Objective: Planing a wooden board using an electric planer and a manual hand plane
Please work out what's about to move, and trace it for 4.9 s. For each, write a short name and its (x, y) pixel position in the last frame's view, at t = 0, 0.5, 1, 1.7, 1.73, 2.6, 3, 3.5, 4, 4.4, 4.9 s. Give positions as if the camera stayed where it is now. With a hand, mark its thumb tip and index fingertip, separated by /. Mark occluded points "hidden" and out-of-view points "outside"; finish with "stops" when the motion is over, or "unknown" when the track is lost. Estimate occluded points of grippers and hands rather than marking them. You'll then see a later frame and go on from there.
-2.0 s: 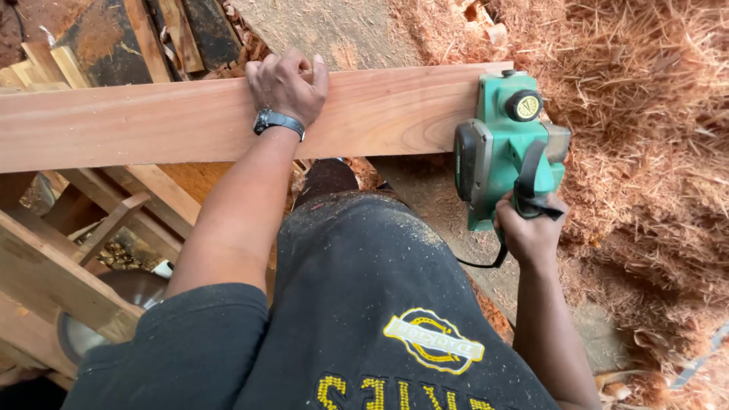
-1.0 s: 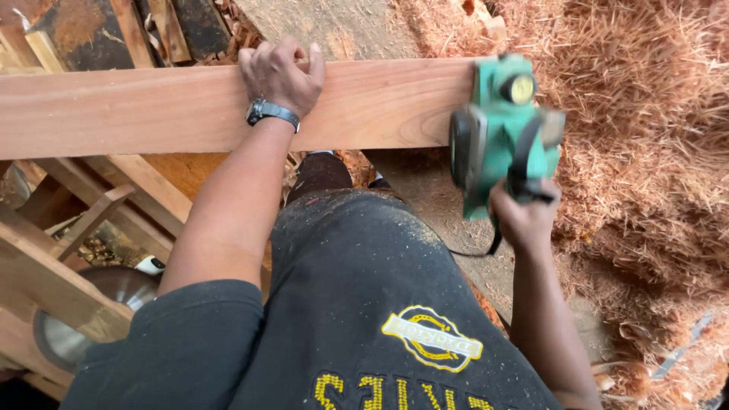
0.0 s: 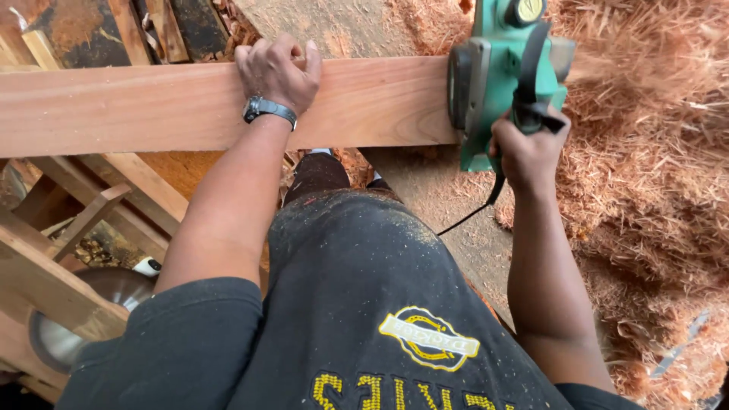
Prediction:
green electric planer: (506, 77) (497, 161) (503, 77) (485, 178) (484, 179) (491, 203) (491, 203) (491, 203) (491, 203) hidden hidden
left hand: (309, 41)/(300, 63) (310, 40)/(302, 62) (308, 41)/(299, 64) (317, 38)/(303, 64) (317, 39)/(304, 64) (295, 71)/(293, 64) (335, 242)/(335, 244) (379, 316)/(377, 326) (411, 375)/(419, 387) (449, 407)/(456, 401) (411, 401)/(411, 392)
right hand: (498, 123)/(499, 135) (486, 213)/(487, 226) (494, 111)/(493, 121) (493, 205)/(502, 212) (493, 204)/(503, 212) (516, 239)/(542, 223) (492, 235)/(495, 227) (430, 319)/(436, 315) (376, 383)/(367, 389) outside (399, 356)/(398, 349)

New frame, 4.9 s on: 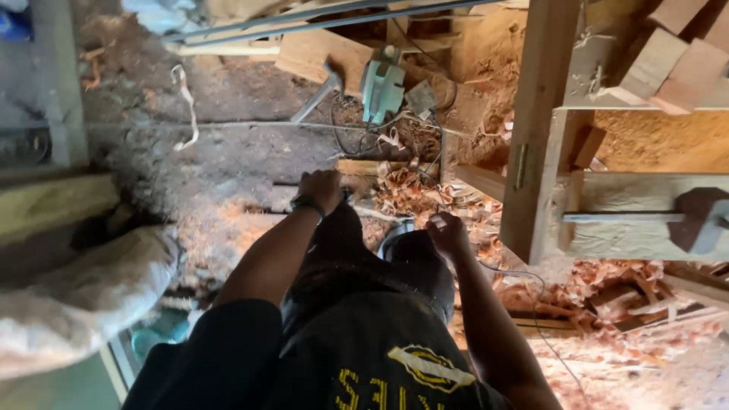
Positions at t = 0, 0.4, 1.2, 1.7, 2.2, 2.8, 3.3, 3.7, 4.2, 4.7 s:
small off-white plug adapter: hidden hidden (427, 114) hidden hidden hidden (404, 116) stops
black power plug with cord: hidden hidden (437, 122) (421, 148) (431, 132) (426, 118) stops
left hand: (336, 186)/(338, 186) (392, 119)/(395, 111) (406, 106)/(413, 96) (417, 142)/(408, 142) (405, 127)/(409, 112) (399, 130)/(409, 106) (402, 129)/(404, 107) (403, 129)/(404, 107) (400, 128)/(401, 112) (409, 129)/(414, 100)
right hand: (427, 222)/(429, 220) (433, 156)/(437, 154) (438, 125)/(438, 129) (422, 153)/(423, 147) (433, 137)/(433, 134) (427, 123)/(427, 121) (417, 118)/(419, 117) (416, 118)/(422, 121) (427, 125)/(434, 121) (432, 129)/(429, 126)

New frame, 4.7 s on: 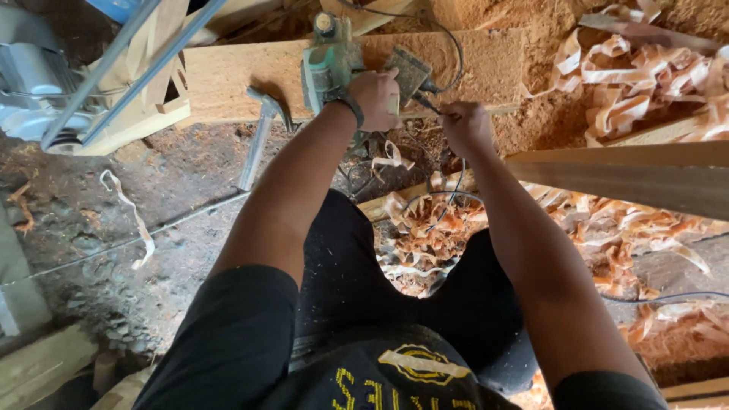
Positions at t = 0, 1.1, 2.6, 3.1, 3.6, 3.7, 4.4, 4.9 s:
small off-white plug adapter: (393, 104) (395, 101) (545, 293) hidden outside outside hidden hidden
left hand: (404, 124)/(398, 75) (406, 122)/(397, 66) (557, 345)/(563, 252) unknown
right hand: (446, 112)/(439, 110) (443, 117)/(434, 119) (463, 296)/(486, 296) outside outside outside unknown

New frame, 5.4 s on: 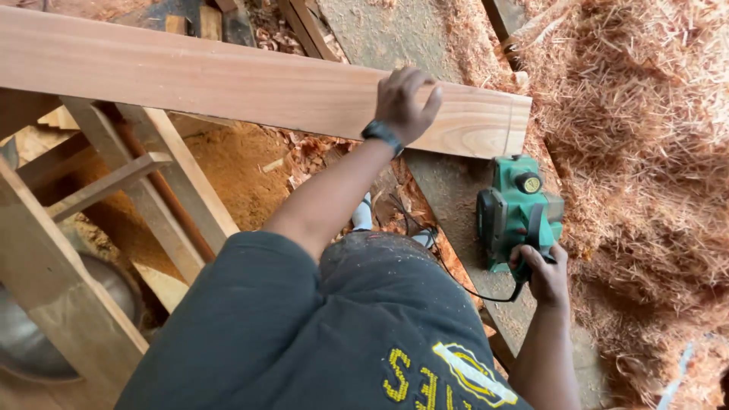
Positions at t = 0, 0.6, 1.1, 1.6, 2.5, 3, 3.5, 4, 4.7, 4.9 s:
green electric planer: (518, 214) (523, 245) (504, 227) (521, 232) (511, 172) (514, 140) (535, 192) (506, 204) (511, 147) (516, 122)
left hand: (436, 90)/(432, 86) (534, 224)/(546, 209) (520, 179)/(533, 138) (434, 82)/(394, 92) (424, 85)/(388, 97) stops
right hand: (524, 247)/(520, 243) (535, 277)/(542, 278) (505, 250)/(510, 252) (519, 254)/(527, 245) (514, 198)/(517, 190) (521, 156)/(524, 151) (542, 217)/(545, 210) (516, 233)/(524, 238) (517, 163)/(520, 156) (530, 123)/(534, 116)

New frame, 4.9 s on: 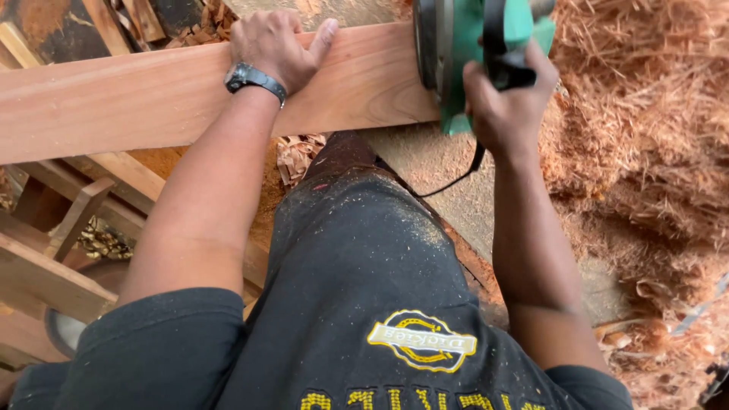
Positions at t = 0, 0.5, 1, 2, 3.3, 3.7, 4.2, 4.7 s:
green electric planer: (478, 40) (519, 155) (483, 118) (571, 91) (481, 41) (582, 112) (476, 132) (482, 78)
right hand: (475, 68)/(479, 57) (512, 209)/(519, 193) (477, 177)/(480, 170) (551, 145)/(563, 129) (476, 77)/(478, 58) (552, 180)/(563, 164) (473, 189)/(475, 180) (475, 132)/(476, 116)

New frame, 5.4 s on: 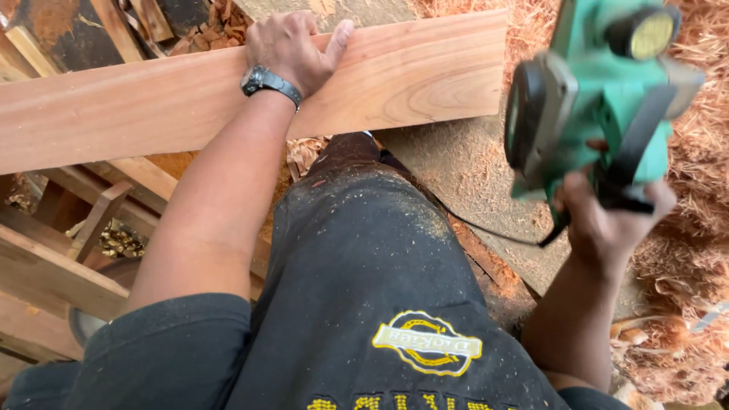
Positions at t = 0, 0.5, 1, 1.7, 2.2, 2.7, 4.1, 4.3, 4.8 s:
green electric planer: (598, 102) (484, 148) (474, 80) (572, 133) (498, 129) (497, 63) (452, 33) (476, 69) (491, 74)
right hand: (571, 167)/(581, 149) (482, 205)/(499, 216) (467, 141)/(480, 149) (550, 195)/(562, 175) (493, 189)/(509, 202) (491, 121)/(492, 102) (451, 87)/(470, 98) (474, 130)/(490, 139) (486, 133)/(489, 112)

